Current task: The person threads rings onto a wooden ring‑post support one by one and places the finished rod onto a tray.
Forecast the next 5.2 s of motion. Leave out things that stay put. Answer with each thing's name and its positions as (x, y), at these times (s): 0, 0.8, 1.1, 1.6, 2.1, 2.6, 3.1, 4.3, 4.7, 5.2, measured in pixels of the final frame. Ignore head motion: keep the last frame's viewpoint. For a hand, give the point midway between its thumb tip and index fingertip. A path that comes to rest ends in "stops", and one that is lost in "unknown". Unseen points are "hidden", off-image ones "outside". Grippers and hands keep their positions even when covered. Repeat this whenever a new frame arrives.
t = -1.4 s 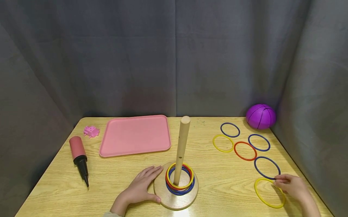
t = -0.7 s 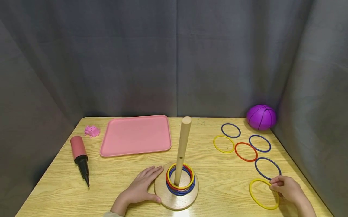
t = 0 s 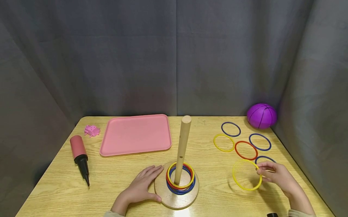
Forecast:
yellow plastic ring: (247, 175) (224, 146) (220, 141) (212, 133) (194, 126) (187, 143) (184, 158) (181, 175) stops
right hand: (252, 166) (233, 138) (229, 133) (221, 123) (208, 118) (199, 133) (192, 147) (189, 161) (192, 158) (210, 140)

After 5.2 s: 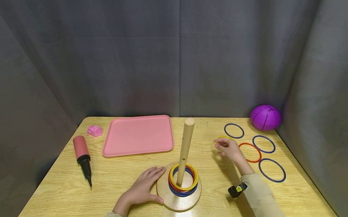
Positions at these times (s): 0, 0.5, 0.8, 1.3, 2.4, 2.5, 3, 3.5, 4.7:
yellow plastic ring: (227, 144) (227, 144) (227, 144) (227, 144) (218, 149) (217, 148) (209, 138) (208, 132) (189, 137)
right hand: (213, 142) (225, 134) (228, 135) (227, 136) (222, 139) (221, 138) (216, 129) (213, 122) (203, 126)

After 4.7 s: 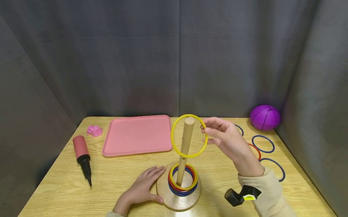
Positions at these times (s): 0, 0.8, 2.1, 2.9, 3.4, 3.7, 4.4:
yellow plastic ring: (189, 136) (185, 150) (184, 174) stops
right hand: (203, 125) (197, 140) (192, 161) (194, 160) (207, 150) (216, 146) (242, 137)

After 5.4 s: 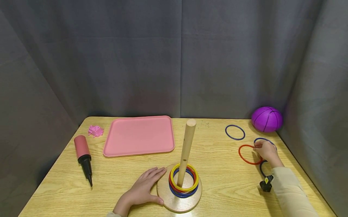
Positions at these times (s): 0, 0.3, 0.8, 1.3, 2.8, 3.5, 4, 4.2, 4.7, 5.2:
red plastic ring: (251, 154) (248, 156) (245, 160) (239, 156) (219, 134) (203, 129) (197, 135) (194, 139) (191, 147) (188, 154)
right hand: (250, 145) (247, 146) (246, 150) (242, 146) (225, 122) (217, 121) (212, 127) (209, 130) (204, 138) (200, 144)

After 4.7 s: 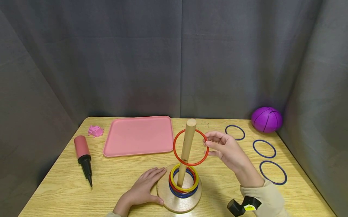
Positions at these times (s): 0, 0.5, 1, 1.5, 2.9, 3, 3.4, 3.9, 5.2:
red plastic ring: (191, 147) (188, 154) (185, 163) (183, 171) (183, 176) stops
right hand: (204, 138) (200, 144) (196, 152) (192, 160) (201, 160) (205, 158) (223, 152) (244, 150) (270, 163)

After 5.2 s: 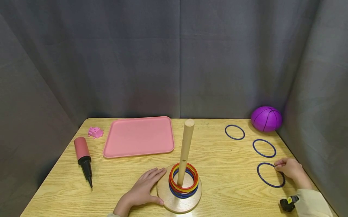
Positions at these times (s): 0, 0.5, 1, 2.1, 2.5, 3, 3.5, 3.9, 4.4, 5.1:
blue plastic ring: (271, 175) (260, 170) (248, 159) (224, 142) (218, 139) (201, 133) (193, 135) (192, 144) (190, 156) (187, 169)
right hand: (270, 163) (264, 159) (252, 150) (230, 132) (223, 129) (213, 124) (208, 126) (205, 135) (200, 147) (196, 158)

